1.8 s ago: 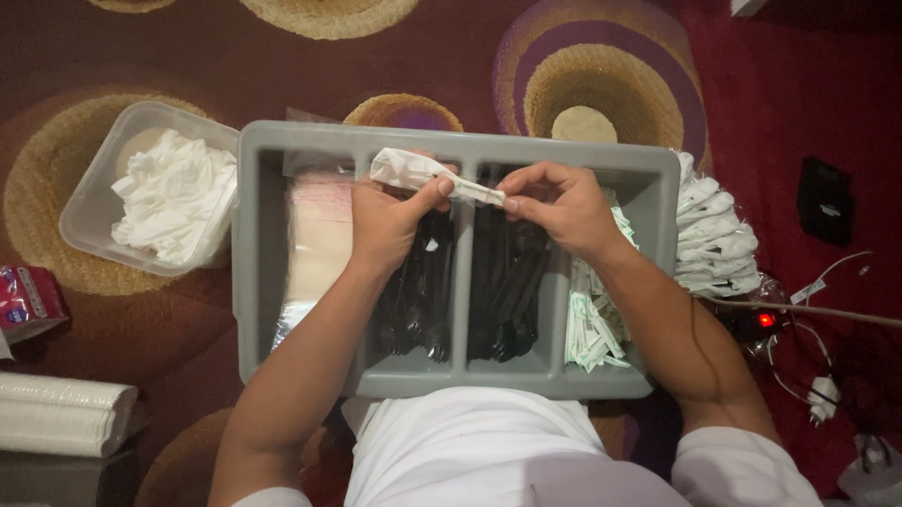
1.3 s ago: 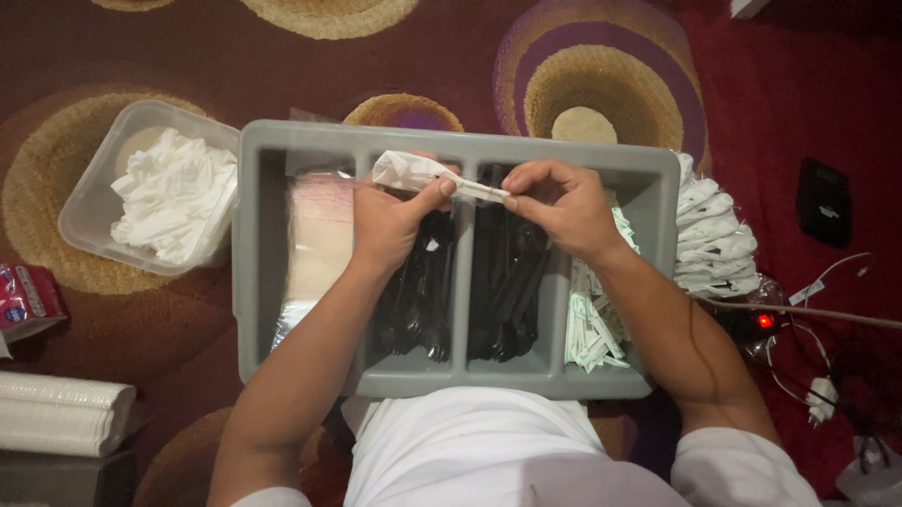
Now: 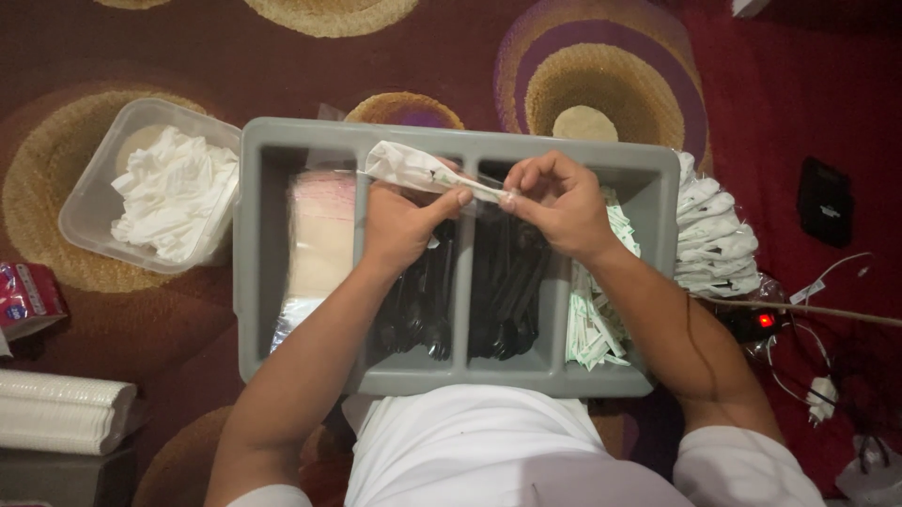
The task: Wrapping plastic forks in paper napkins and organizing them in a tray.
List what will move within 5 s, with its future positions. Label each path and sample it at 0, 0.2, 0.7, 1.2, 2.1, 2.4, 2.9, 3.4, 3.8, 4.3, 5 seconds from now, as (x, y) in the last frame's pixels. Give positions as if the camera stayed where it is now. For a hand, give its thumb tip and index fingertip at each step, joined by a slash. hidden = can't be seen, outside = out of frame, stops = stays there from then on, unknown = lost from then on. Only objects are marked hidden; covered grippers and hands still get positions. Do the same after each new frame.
napkin-wrapped cutlery in clear plastic sleeve: (426, 175) (424, 174) (420, 171) (414, 168) (414, 172) (413, 171) (407, 167) (404, 163) (412, 163) (419, 171) (422, 178)
left hand: (474, 194)/(455, 173) (474, 196)/(456, 174) (465, 189)/(447, 170) (456, 182)/(439, 165) (473, 195)/(457, 176) (475, 197)/(458, 178) (478, 204)/(468, 187) (471, 201)/(461, 183) (474, 197)/(460, 180) (475, 206)/(465, 190) (477, 221)/(469, 201)
right hand: (502, 201)/(525, 190) (501, 200)/(527, 185) (505, 199)/(525, 180) (507, 196)/(522, 175) (498, 204)/(517, 185) (502, 202)/(521, 184) (494, 203)/(514, 185) (491, 222)/(500, 188) (550, 386)/(533, 342) (669, 490)/(652, 483) (556, 180)/(564, 123)

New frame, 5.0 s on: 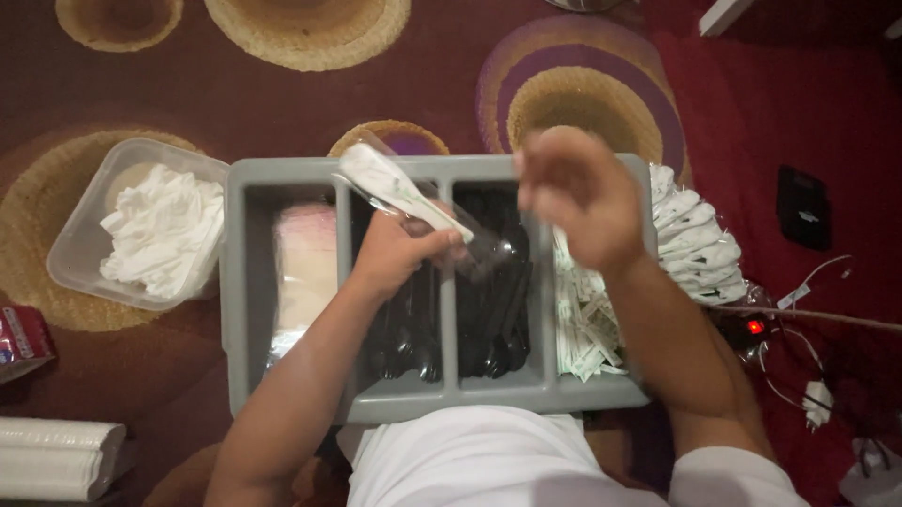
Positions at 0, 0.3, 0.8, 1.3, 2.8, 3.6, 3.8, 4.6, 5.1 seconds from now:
napkin-wrapped cutlery in clear plastic sleeve: (406, 197) (455, 238) (476, 249) (485, 258) (489, 268) (469, 239) (475, 228) (508, 176) (548, 143)
left hand: (462, 236)/(453, 218) (474, 302)/(482, 270) (477, 318)/(488, 292) (471, 328)/(483, 306) (467, 336)/(482, 312) (470, 303)/(484, 274) (472, 290)/(480, 263) (470, 268)/(476, 253) (469, 265)/(473, 251)
right hand: (533, 194)/(538, 139) (529, 151)/(508, 141) (501, 176)/(497, 190) (513, 163)/(513, 170) (497, 163)/(497, 175) (503, 237)/(459, 214) (491, 215)/(464, 196) (504, 192)/(513, 140) (542, 154)/(563, 105)

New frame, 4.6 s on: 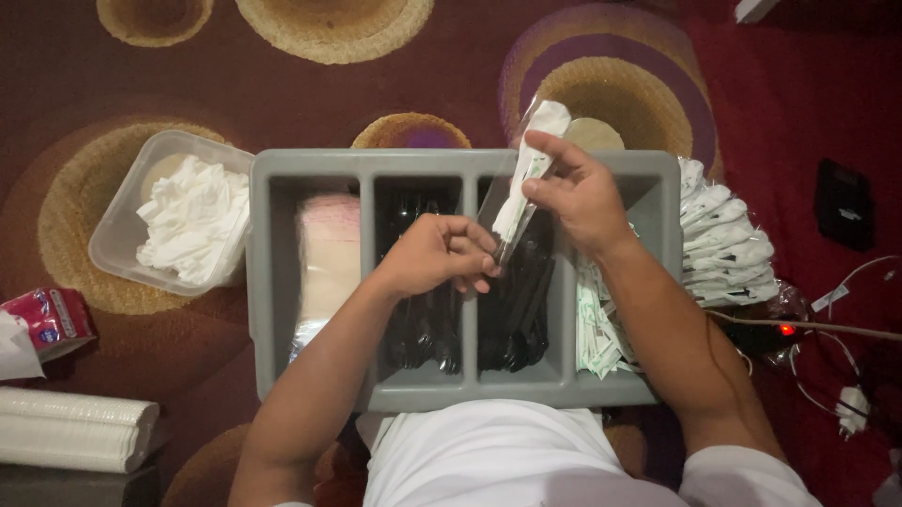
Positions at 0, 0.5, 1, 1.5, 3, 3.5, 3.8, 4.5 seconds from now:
napkin-wrapped cutlery in clear plastic sleeve: (528, 172) (571, 139) (572, 138) (578, 128) (730, 238) hidden hidden hidden
left hand: (487, 265)/(494, 250) (487, 262)/(491, 248) (489, 260)/(493, 248) (485, 257)/(490, 248) (459, 242)/(464, 232) (465, 235)/(470, 227) (466, 250)/(472, 243) (304, 203)/(294, 193)
right hand: (524, 189)/(534, 135) (565, 150)/(587, 99) (566, 150)/(588, 99) (582, 146)/(595, 91) (729, 234)/(773, 193) (763, 143)/(809, 85) (535, 131)/(539, 99) (510, 143)/(506, 128)

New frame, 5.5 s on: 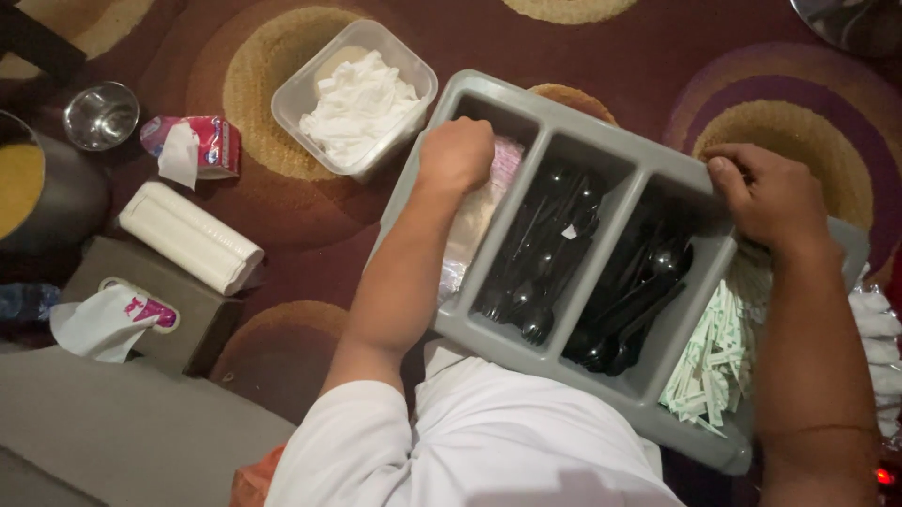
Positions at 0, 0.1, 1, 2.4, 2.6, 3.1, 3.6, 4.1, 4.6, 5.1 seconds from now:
black plastic fork: hidden hidden hidden hidden (644, 110) (755, 148) (765, 135) (773, 123) (805, 140) (813, 145)
white paper napkin: hidden hidden hidden hidden hidden hidden hidden hidden (611, 185) (670, 232)
white paper napkin: hidden hidden hidden hidden hidden hidden hidden hidden (640, 130) (710, 185)
left hand: (470, 152)/(471, 156) (466, 156)/(469, 155) (382, 73)/(378, 76) (584, 127)/(576, 120) (586, 142)/(569, 141) (519, 109)/(515, 88) (355, 99)/(343, 89) (351, 78)/(351, 75) (621, 129)/(618, 116) (668, 201)/(674, 189)
right hand: (721, 168)/(718, 155) (719, 167)/(716, 156) (725, 159)/(717, 147) (735, 172)/(734, 153) (701, 219)/(708, 179) (722, 194)/(723, 177) (768, 160)/(757, 138) (737, 171)/(739, 144) (732, 194)/(753, 167) (718, 209)/(791, 143)

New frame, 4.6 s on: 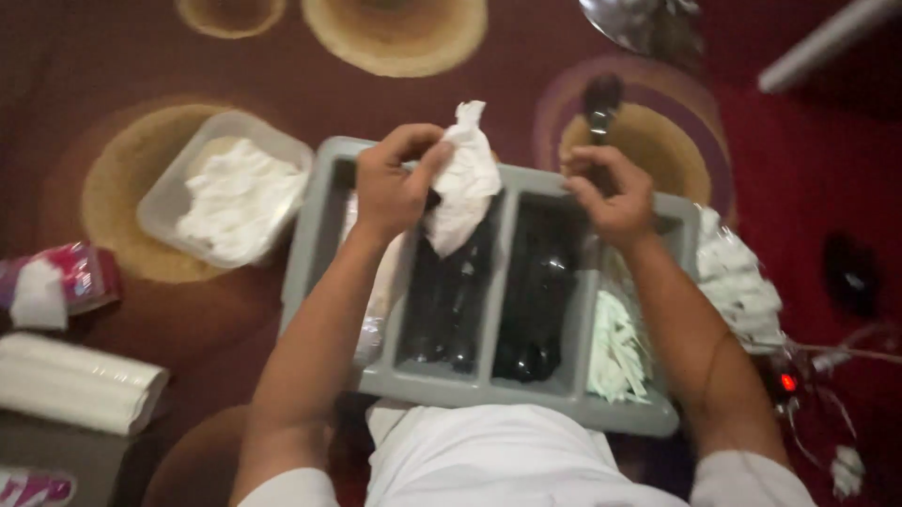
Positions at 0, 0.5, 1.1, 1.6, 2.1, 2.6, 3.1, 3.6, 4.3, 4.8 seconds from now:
black plastic fork: (599, 124) (605, 127) (590, 123) (586, 122) (564, 139) (544, 155) (595, 136) (563, 142) (658, 115) (619, 124)
white paper napkin: (459, 200) (526, 225) (527, 245) (534, 260) (510, 262) (504, 242) (539, 215) (519, 204) (528, 180) (510, 180)
white paper napkin: (468, 148) (542, 178) (537, 186) (532, 193) (181, 111) hidden hidden hidden hidden hidden
left hand: (452, 150)/(446, 140) (515, 200)/(516, 188) (507, 203)/(511, 180) (522, 219)/(514, 174) (192, 133)/(164, 113) (499, 236)/(487, 185) (499, 211)/(504, 200) (512, 214)/(506, 208) (448, 170)/(453, 165) (410, 158)/(431, 168)
right hand: (566, 180)/(572, 154) (559, 194)/(591, 129) (558, 192)/(574, 131) (560, 198)/(571, 136) (544, 261)/(524, 228) (539, 214)/(534, 184) (562, 194)/(569, 155) (528, 201)/(534, 151) (616, 168)/(636, 120) (588, 187)/(599, 134)

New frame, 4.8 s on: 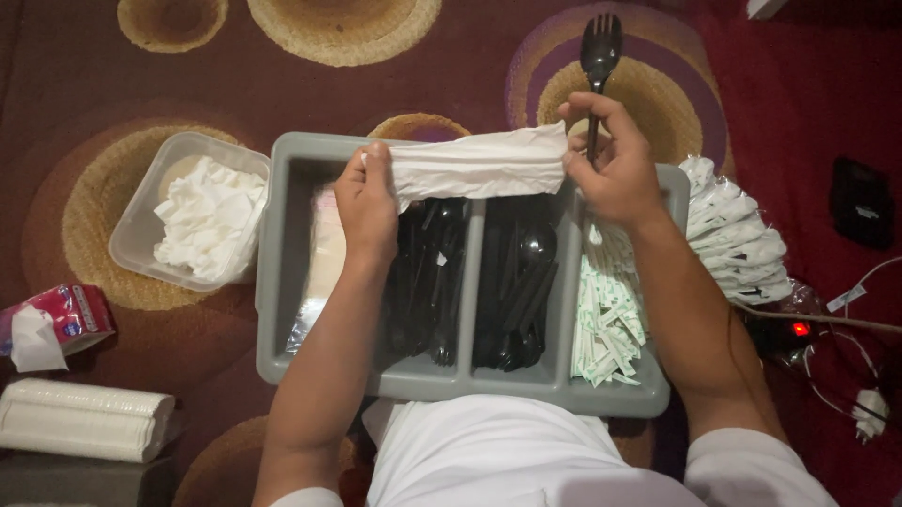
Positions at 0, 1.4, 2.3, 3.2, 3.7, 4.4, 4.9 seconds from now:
black plastic fork: (596, 87) (503, 166) (511, 150) (512, 156) (514, 141) (517, 140) (524, 128)
white paper napkin: (476, 165) (467, 180) (470, 182) stops
left hand: (374, 150)/(398, 157) (381, 153)/(411, 165) (409, 165)/(427, 166) (412, 168)/(434, 173) (425, 169)/(430, 170) (456, 172)/(472, 201) (466, 178)/(472, 201)
right hand: (569, 161)/(574, 101) (505, 230)/(496, 193) (476, 233)/(501, 149) (481, 244)/(507, 154) (484, 232)/(507, 144) (489, 228)/(507, 141) (498, 213)/(517, 127)

